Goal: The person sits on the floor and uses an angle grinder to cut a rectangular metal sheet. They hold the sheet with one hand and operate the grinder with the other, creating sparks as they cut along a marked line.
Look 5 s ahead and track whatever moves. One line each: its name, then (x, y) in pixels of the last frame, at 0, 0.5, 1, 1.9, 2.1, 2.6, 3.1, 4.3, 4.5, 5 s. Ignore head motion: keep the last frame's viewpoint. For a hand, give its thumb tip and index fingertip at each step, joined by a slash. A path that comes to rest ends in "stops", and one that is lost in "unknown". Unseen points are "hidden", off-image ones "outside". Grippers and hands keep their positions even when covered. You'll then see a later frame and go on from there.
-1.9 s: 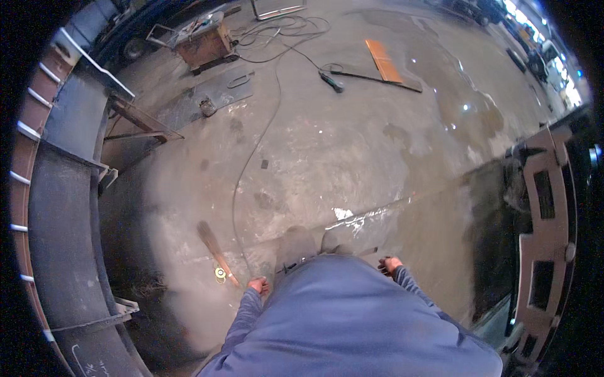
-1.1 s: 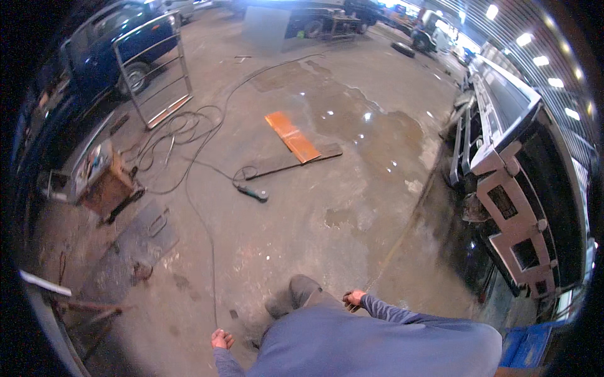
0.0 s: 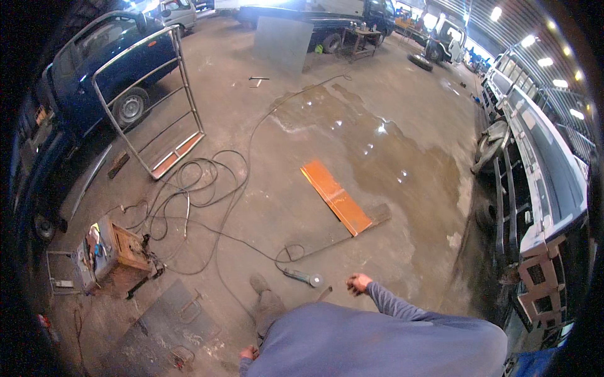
left hand: (252, 343)/(255, 343) (199, 287)/(198, 285) (226, 270)/(227, 272) (257, 148)/(254, 153) (267, 139)/(264, 143) (276, 146)/(277, 148) (284, 147)/(286, 150) (338, 218)/(340, 220) (338, 216)/(341, 219) (339, 205)/(341, 208)
right hand: (348, 283)/(348, 284) (327, 268)/(328, 270) (308, 216)/(311, 217) (293, 181)/(296, 185) (285, 183)/(285, 186) (277, 175)/(278, 180) (277, 196)/(280, 197) (310, 222)/(310, 224) (317, 215)/(315, 217) (330, 211)/(328, 212)

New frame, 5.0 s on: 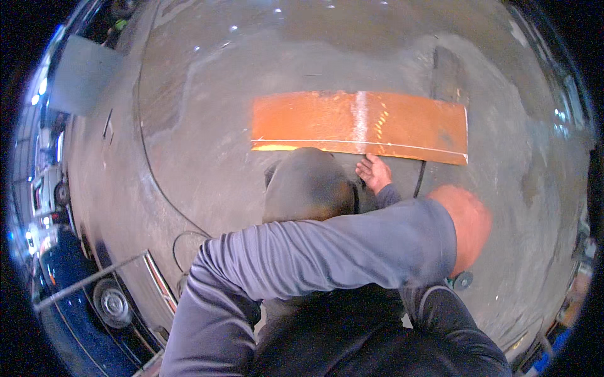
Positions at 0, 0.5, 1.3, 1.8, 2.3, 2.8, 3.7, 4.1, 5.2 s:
orange rusty metal sheet: (361, 123) (370, 125) (434, 134) (440, 135) (440, 135) (440, 135) (436, 129) (429, 134) (431, 139)
left hand: (458, 245)/(462, 232) (428, 252)/(441, 233) (420, 253)/(436, 223) (421, 226)/(435, 195) (442, 155)/(435, 129) (396, 140)/(387, 122) (371, 124)/(362, 106) (374, 144)/(360, 126) (384, 173)/(382, 170)
right hand: (370, 154)/(367, 154) (374, 146)/(369, 148) (473, 141)/(470, 139) (442, 237)/(441, 236) (430, 243)/(430, 243) (425, 238)/(427, 239) (424, 246)/(426, 250) (423, 248)/(424, 251) (420, 237)/(420, 233)

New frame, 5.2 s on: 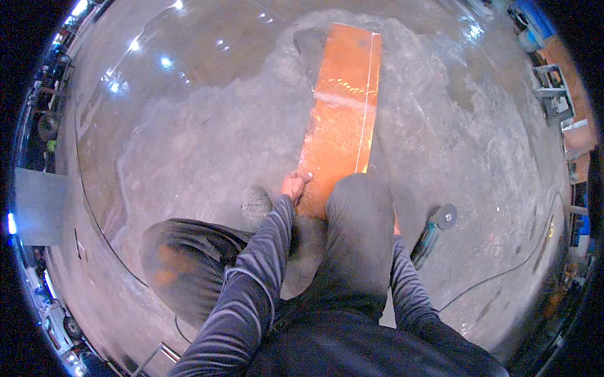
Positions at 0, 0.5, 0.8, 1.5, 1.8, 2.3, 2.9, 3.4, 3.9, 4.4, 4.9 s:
orange rusty metal sheet: (342, 118) (345, 120) (338, 117) (345, 117) (355, 118) (335, 114) (340, 115) (338, 108) stops
teal corded angle grinder: (432, 234) (432, 234) (432, 234) (432, 234) (432, 234) (431, 232) (429, 232) (431, 238) (428, 236) (428, 238) (462, 260)
left hand: (315, 174)/(313, 172) (322, 176)/(319, 175) (307, 173)/(305, 171) (309, 174)/(303, 176) (324, 177)/(321, 178) (326, 184)/(325, 184) (308, 177)/(305, 176) (314, 186)/(308, 184) (320, 175)/(315, 175) (304, 164)/(300, 160) (418, 253)/(418, 223)
right hand: (386, 206)/(385, 202) (391, 200)/(400, 196) (385, 211)/(388, 207) (376, 217)/(377, 213) (381, 203)/(381, 199) (423, 226)/(432, 222) (410, 251)/(425, 251) (409, 255)/(424, 253) (415, 254)/(422, 250) (440, 236)/(421, 230) (456, 261)/(442, 244)

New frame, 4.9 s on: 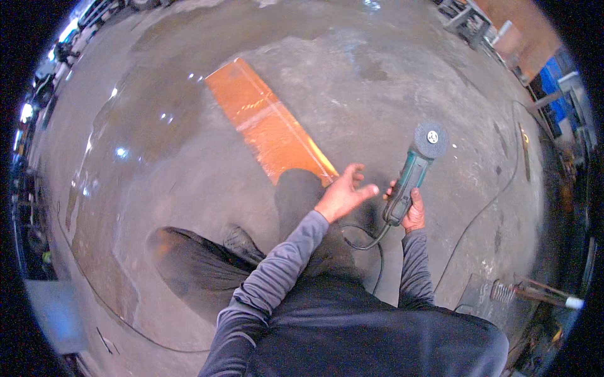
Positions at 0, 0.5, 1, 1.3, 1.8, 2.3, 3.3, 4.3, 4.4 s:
orange rusty metal sheet: (267, 123) (267, 123) (267, 123) (267, 123) (267, 123) (277, 133) (287, 146) stops
teal corded angle grinder: (413, 172) (414, 157) (422, 157) (431, 156) (437, 170) (392, 192) (369, 198) (368, 192) (366, 192)
left hand: (372, 188)/(362, 169) (398, 190)/(392, 175) (408, 183)/(391, 172) (417, 194)/(399, 181) (376, 149)/(367, 146) (301, 179)/(285, 157) (300, 183)/(288, 157) stops
right hand: (418, 184)/(399, 180) (418, 174)/(403, 165) (424, 162)/(408, 158) (433, 162)/(418, 156) (431, 176)/(427, 167) (389, 206)/(395, 191) (371, 211)/(380, 196) (367, 207)/(378, 193) (366, 206)/(377, 193)

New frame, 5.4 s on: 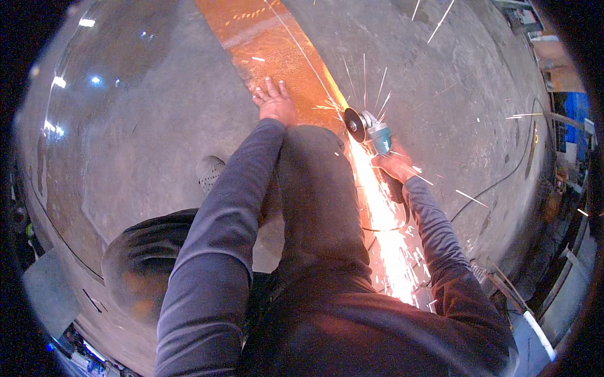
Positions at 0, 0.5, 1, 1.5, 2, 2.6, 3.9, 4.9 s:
right hand: (375, 161)/(386, 141) (373, 161)/(384, 139) (373, 158)/(383, 142) (374, 158)/(379, 142) (375, 153)/(383, 133) (376, 156)/(384, 136) (375, 154)/(382, 131) (372, 149)/(378, 128)

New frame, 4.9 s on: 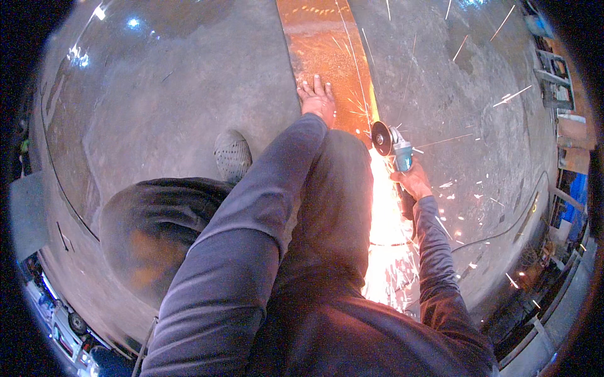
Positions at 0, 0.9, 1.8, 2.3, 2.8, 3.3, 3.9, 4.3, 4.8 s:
teal corded angle grinder: (400, 156) (400, 151) (402, 155) (401, 146) (400, 147) (400, 153) (401, 144) stops
right hand: (393, 175)/(403, 157) (394, 172)/(409, 154) (393, 173)/(406, 155) (395, 166)/(409, 149) (392, 167)/(404, 149) (394, 171)/(407, 155) (394, 163)/(406, 147) stops

